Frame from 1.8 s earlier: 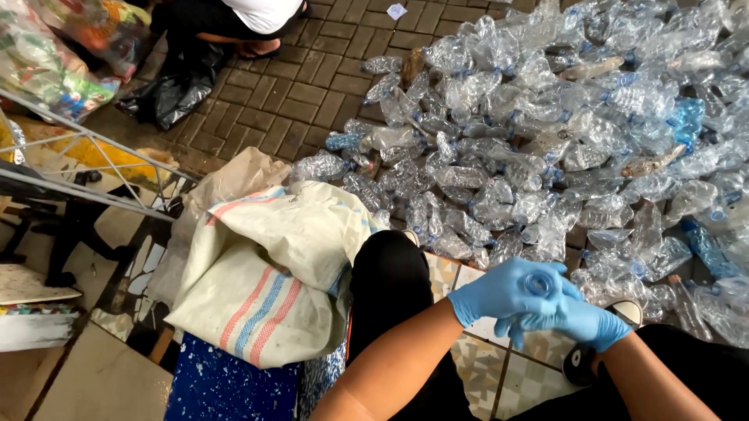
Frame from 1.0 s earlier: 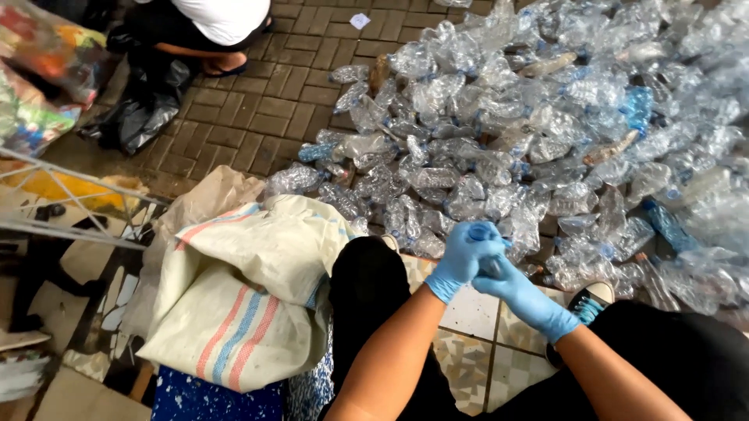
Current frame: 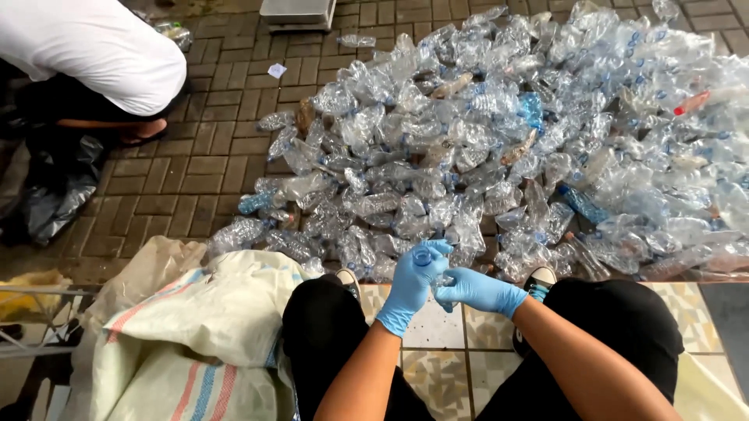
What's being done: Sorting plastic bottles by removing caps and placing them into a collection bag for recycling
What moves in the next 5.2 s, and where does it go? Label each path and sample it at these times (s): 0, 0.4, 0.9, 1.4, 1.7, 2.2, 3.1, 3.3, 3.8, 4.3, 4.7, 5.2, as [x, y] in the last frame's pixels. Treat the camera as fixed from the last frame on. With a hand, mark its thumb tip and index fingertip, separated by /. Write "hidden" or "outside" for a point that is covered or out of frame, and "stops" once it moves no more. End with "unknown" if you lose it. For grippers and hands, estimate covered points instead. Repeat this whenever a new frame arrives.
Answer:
clear crumpled plastic bottle: [435, 276] [434, 275] [439, 265] outside outside outside outside outside outside hidden hidden hidden
pale yellow woven sack: [707, 395] [707, 395] [707, 395] [707, 395] [707, 395] [707, 395] outside outside outside outside stops
left hand: [449, 258]/[444, 251] [451, 263]/[444, 266] [434, 271]/[448, 248] [439, 264]/[431, 237] [441, 288]/[425, 249] [445, 302]/[434, 268] [437, 302]/[429, 275] [440, 303]/[434, 277] [441, 305]/[435, 281] [447, 241]/[442, 208] [407, 201]/[393, 176] [327, 180]/[314, 167]
right hand: [429, 293]/[439, 297] [424, 296]/[440, 291] [453, 272]/[448, 295] [739, 339]/[730, 315] outside outside outside outside outside outside [583, 222]/[591, 206] [416, 223]/[419, 213]

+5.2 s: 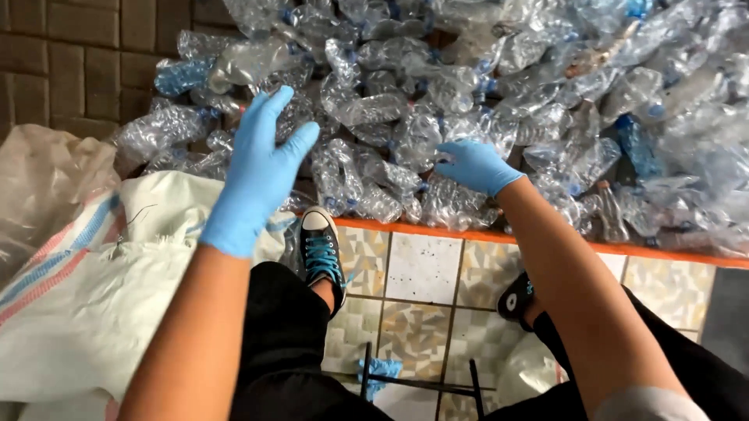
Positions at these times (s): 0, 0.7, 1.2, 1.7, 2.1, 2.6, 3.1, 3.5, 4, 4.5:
clear crumpled plastic bottle: hidden hidden hidden hidden hidden [445, 206] [463, 203] [518, 196] [507, 395] [496, 357]
bunch of clear plastic bottles: [410, 158] [410, 158] [448, 149] [440, 163] [440, 163] [459, 161] [473, 139] hidden hidden hidden
left hand: [313, 129]/[287, 88] [279, 118]/[243, 123] [394, 128]/[377, 130] [377, 149]/[364, 119] [341, 170]/[308, 172] [421, 198]/[403, 194] [461, 179]/[454, 189] [535, 232]/[515, 161] [517, 369]/[533, 380] [544, 349]/[530, 308]
right hand: [438, 170]/[443, 149] [599, 110]/[622, 115] [492, 125]/[500, 119] [554, 149]/[563, 143] [548, 190]/[559, 195] [516, 200]/[497, 199] [497, 174]/[487, 180] [557, 172]/[532, 183] [580, 384]/[476, 355] [458, 401]/[456, 379]

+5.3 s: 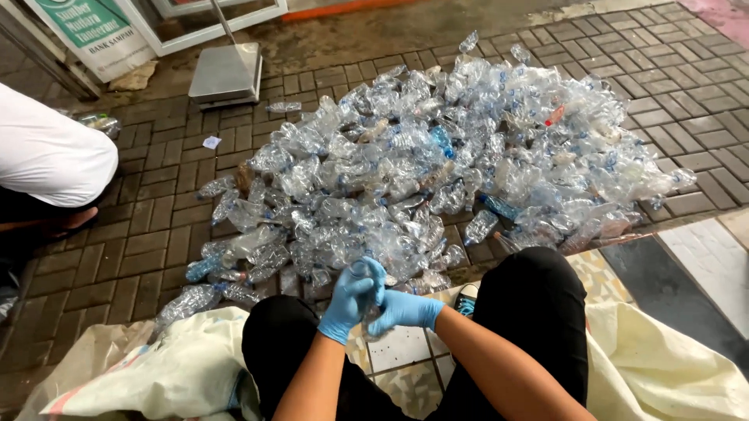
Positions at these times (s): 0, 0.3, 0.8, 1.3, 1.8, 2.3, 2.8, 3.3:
clear crumpled plastic bottle: [369, 292] [369, 297] [362, 297] [381, 301] [373, 295] [370, 313] [368, 299] [384, 290]
left hand: [392, 274]/[390, 276] [368, 265]/[371, 268] [366, 266]/[365, 271] [387, 272]/[383, 274] [376, 266]/[371, 268] [363, 285]/[357, 291] [379, 266]/[376, 268] [386, 272]/[377, 273]
right hand: [373, 350]/[374, 345] [363, 328]/[369, 327] [359, 328]/[363, 281] [377, 338]/[367, 324] [380, 303]/[381, 302] [376, 311]/[365, 320] [369, 333]/[378, 338] [385, 313]/[388, 310]

